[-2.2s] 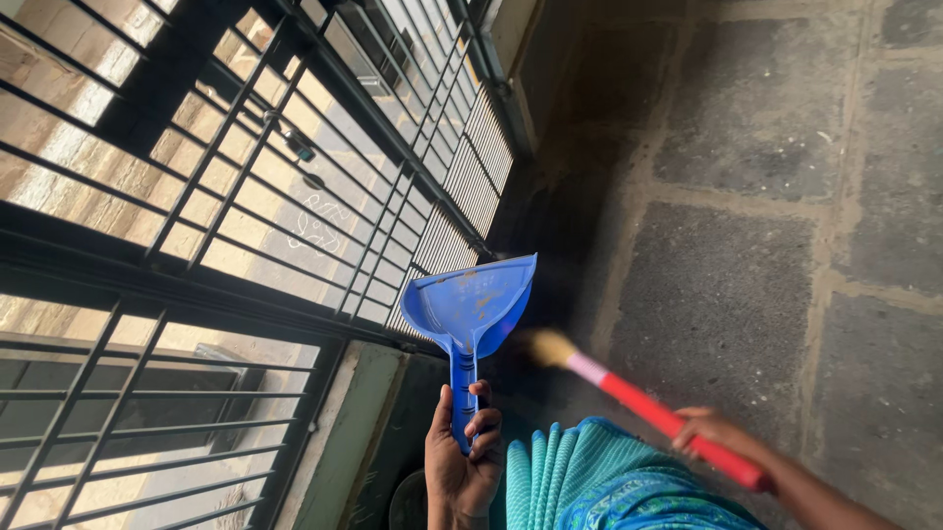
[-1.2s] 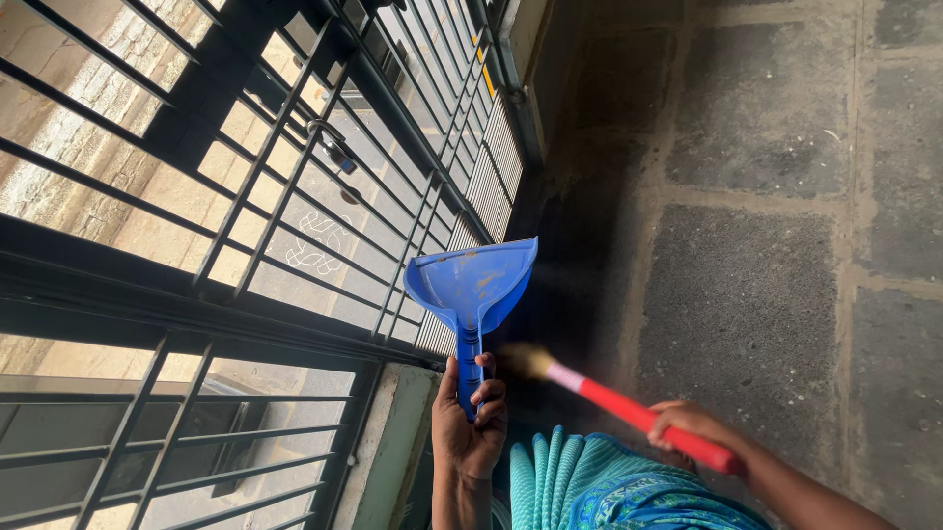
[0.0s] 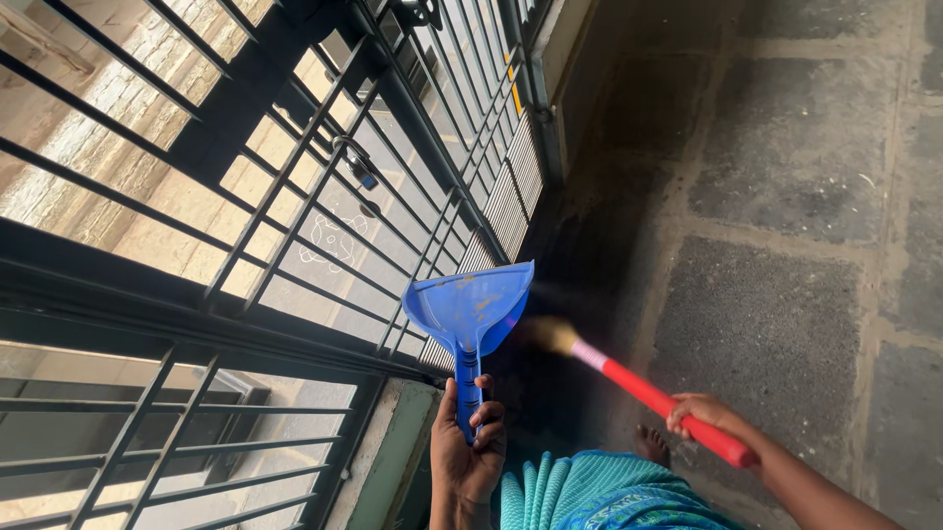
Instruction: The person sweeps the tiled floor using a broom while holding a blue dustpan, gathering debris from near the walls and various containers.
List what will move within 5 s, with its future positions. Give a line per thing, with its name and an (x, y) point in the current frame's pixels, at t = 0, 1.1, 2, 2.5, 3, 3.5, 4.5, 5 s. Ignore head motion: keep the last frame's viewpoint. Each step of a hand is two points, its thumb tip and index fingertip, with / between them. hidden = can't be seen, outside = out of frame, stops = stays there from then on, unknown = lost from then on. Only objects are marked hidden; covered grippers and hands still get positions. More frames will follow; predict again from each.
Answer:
blue dustpan: (467, 321) (499, 292) (497, 291) (497, 278) (503, 259) (514, 246) (575, 239) (641, 247)
red-handled broom: (626, 380) (662, 315) (668, 276) (596, 258) (626, 263) (650, 311) (692, 372) (748, 411)
left hand: (447, 380)/(477, 380) (483, 353)/(511, 346) (483, 356)/(512, 353) (475, 337)/(503, 334) (480, 308)/(507, 304) (485, 295)/(511, 295) (527, 284)/(551, 298) (583, 288)/(610, 308)
right hand: (666, 417)/(656, 409) (688, 360)/(681, 353) (674, 323)/(675, 321) (617, 297)/(620, 285) (637, 323)/(635, 305) (650, 369)/(657, 350) (692, 459)/(698, 421) (741, 489)/(763, 468)

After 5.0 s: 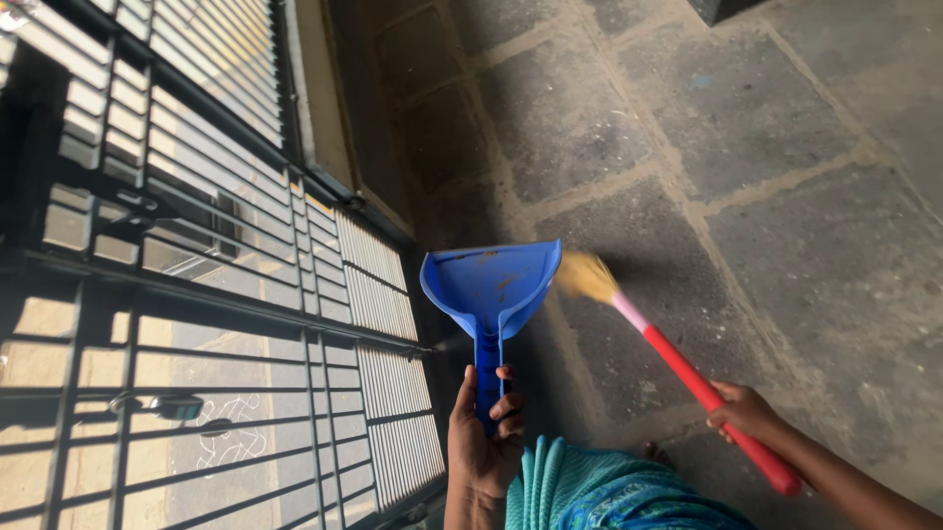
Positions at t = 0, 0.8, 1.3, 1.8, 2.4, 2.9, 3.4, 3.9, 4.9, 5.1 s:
blue dustpan: (489, 302) (594, 291) (612, 271) (551, 259) (544, 249) (550, 256) (555, 246) (538, 247) (522, 254) (533, 253)
red-handled broom: (663, 347) (742, 398) (785, 415) (816, 476) (793, 388) (741, 494) (746, 373) outside (693, 440) (704, 390)
left hand: (467, 369)/(500, 372) (558, 363)/(589, 365) (568, 333)/(600, 342) (514, 316)/(538, 324) (506, 306)/(529, 310) (511, 308)/(534, 314) (514, 300)/(535, 308) (499, 301)/(522, 307) (488, 307)/(509, 312) (497, 304)/(521, 312)
right hand: (701, 416)/(703, 383) (806, 488)/(799, 447) outside/(851, 503) (804, 528)/(808, 523) (820, 505)/(824, 494) outside (782, 471)/(771, 466) outside (731, 514)/(736, 510) (744, 482)/(742, 472)

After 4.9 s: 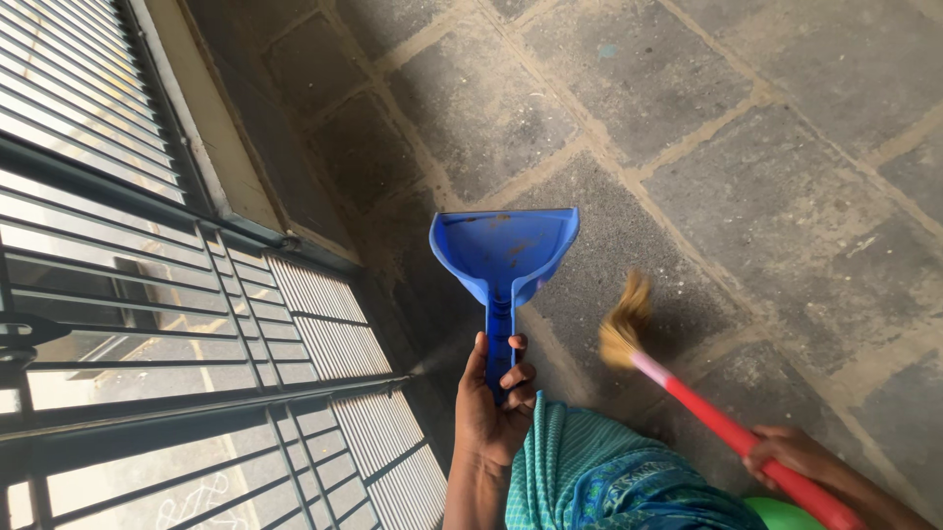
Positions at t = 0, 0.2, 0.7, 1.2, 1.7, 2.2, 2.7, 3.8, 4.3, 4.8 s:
blue dustpan: (502, 271) (514, 267) (562, 262) (601, 256) (634, 247) (673, 241) (720, 218) (678, 154) (666, 151) (652, 145)
red-handled broom: (693, 402) (691, 352) (887, 368) (718, 298) (912, 332) (761, 329) outside (857, 331) (716, 289) (844, 345)
left hand: (479, 337)/(503, 336) (489, 332)/(516, 334) (537, 328)/(567, 330) (580, 325)/(612, 324) (611, 314)/(645, 317) (650, 307)/(677, 313) (685, 278)/(713, 282) (642, 205)/(668, 209) (631, 200)/(656, 205) (620, 196)/(647, 199)
right hand: (746, 465)/(747, 457) (750, 431)/(744, 421) (877, 418)/(874, 423) (754, 351)/(746, 353) (915, 399)/(911, 404) (799, 389)/(792, 390) outside/(935, 403) (898, 421)/(890, 407) (751, 347)/(742, 345) (878, 403)/(870, 407)

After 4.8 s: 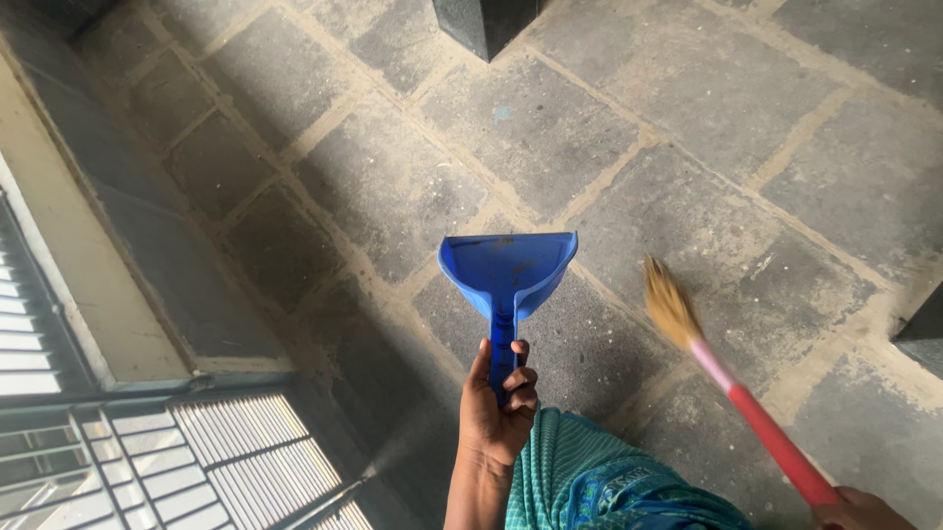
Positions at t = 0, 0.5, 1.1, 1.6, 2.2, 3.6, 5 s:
blue dustpan: (505, 286) (529, 287) (606, 289) (665, 291) (675, 299) (615, 240) (599, 239)
red-handled broom: (747, 406) (683, 365) (888, 402) (753, 334) (914, 399) (686, 334) (910, 310)
left hand: (483, 343)/(510, 340) (505, 346)/(532, 344) (588, 353)/(610, 347) (644, 355)/(668, 352) (655, 359)/(678, 357) (596, 297)/(617, 292) (584, 301)/(608, 296)
right hand: (784, 469)/(782, 466) (740, 447)/(741, 447) (883, 456)/(893, 464) (796, 397)/(783, 387) (915, 452)/(913, 443) (724, 381)/(715, 376) (899, 354)/(900, 361)

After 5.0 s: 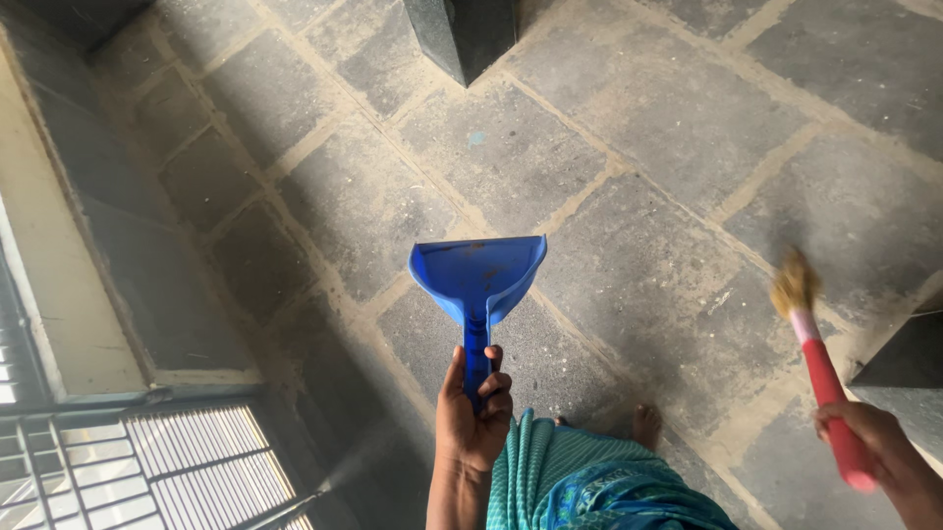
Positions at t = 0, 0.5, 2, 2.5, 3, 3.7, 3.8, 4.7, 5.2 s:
blue dustpan: (477, 290) (511, 296) (590, 254) (585, 211) (585, 210) (623, 196) (625, 196) (661, 186) (645, 186)
red-handled broom: (819, 364) (661, 321) (770, 296) (747, 326) (894, 326) (764, 254) (803, 264) (787, 235) (903, 363)
left hand: (457, 350)/(483, 346) (497, 361)/(522, 356) (577, 314)/(597, 307) (564, 267)/(588, 268) (560, 266)/(584, 265) (604, 255)/(626, 252) (608, 253)/(629, 249) (647, 243)/(666, 241) (634, 250)/(655, 241)
right hand: (806, 407)/(809, 414) (683, 362)/(683, 366) (851, 372)/(837, 371) (845, 394)/(814, 371) (894, 377)/(884, 380) (821, 314)/(802, 318) (869, 335)/(850, 338) (866, 285)/(837, 292) (936, 403)/(938, 406)

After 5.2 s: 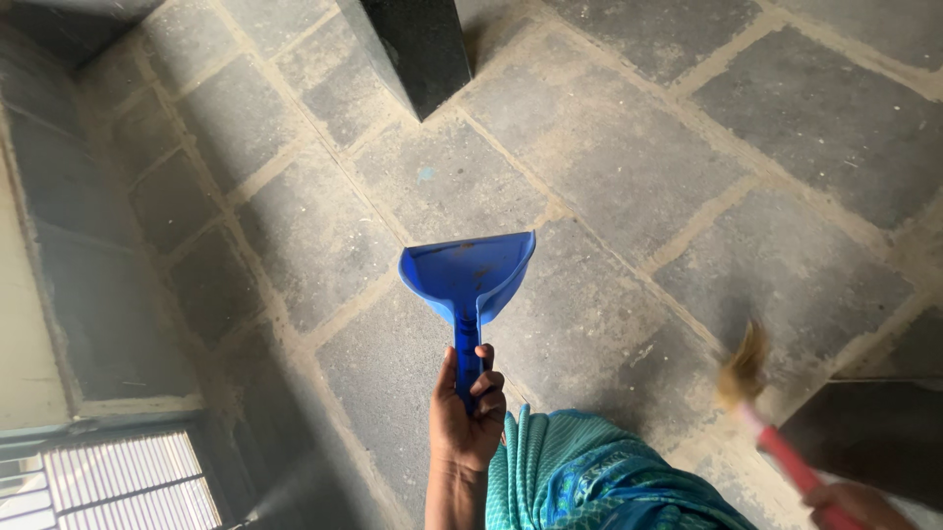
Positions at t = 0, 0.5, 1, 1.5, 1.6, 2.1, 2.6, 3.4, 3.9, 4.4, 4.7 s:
blue dustpan: (467, 287) (526, 278) (534, 268) (514, 250) (514, 244) (520, 229) (513, 215) (538, 205) (564, 188) (558, 194) (568, 200)
red-handled broom: (776, 446) (673, 358) (852, 417) (638, 348) (631, 323) (735, 393) (617, 352) (735, 366) (710, 283) (848, 387) (703, 343)
left hand: (448, 351)/(473, 341) (496, 340)/(523, 337) (502, 325)/(528, 326) (485, 301)/(510, 303) (485, 295)/(510, 296) (489, 275)/(514, 279) (477, 263)/(502, 269) (505, 255)/(530, 257) (533, 242)/(559, 242) (534, 249)/(559, 249) (544, 255)/(570, 255)
right hand: (798, 492)/(804, 494) (724, 427)/(712, 421) (836, 461)/(832, 469) (651, 394)/(647, 391) (661, 391)/(656, 380) (754, 458)/(748, 440) (658, 413)/(647, 392) (742, 410)/(737, 421) (764, 341)/(748, 344) (836, 425)/(828, 417) (724, 394)/(728, 402)

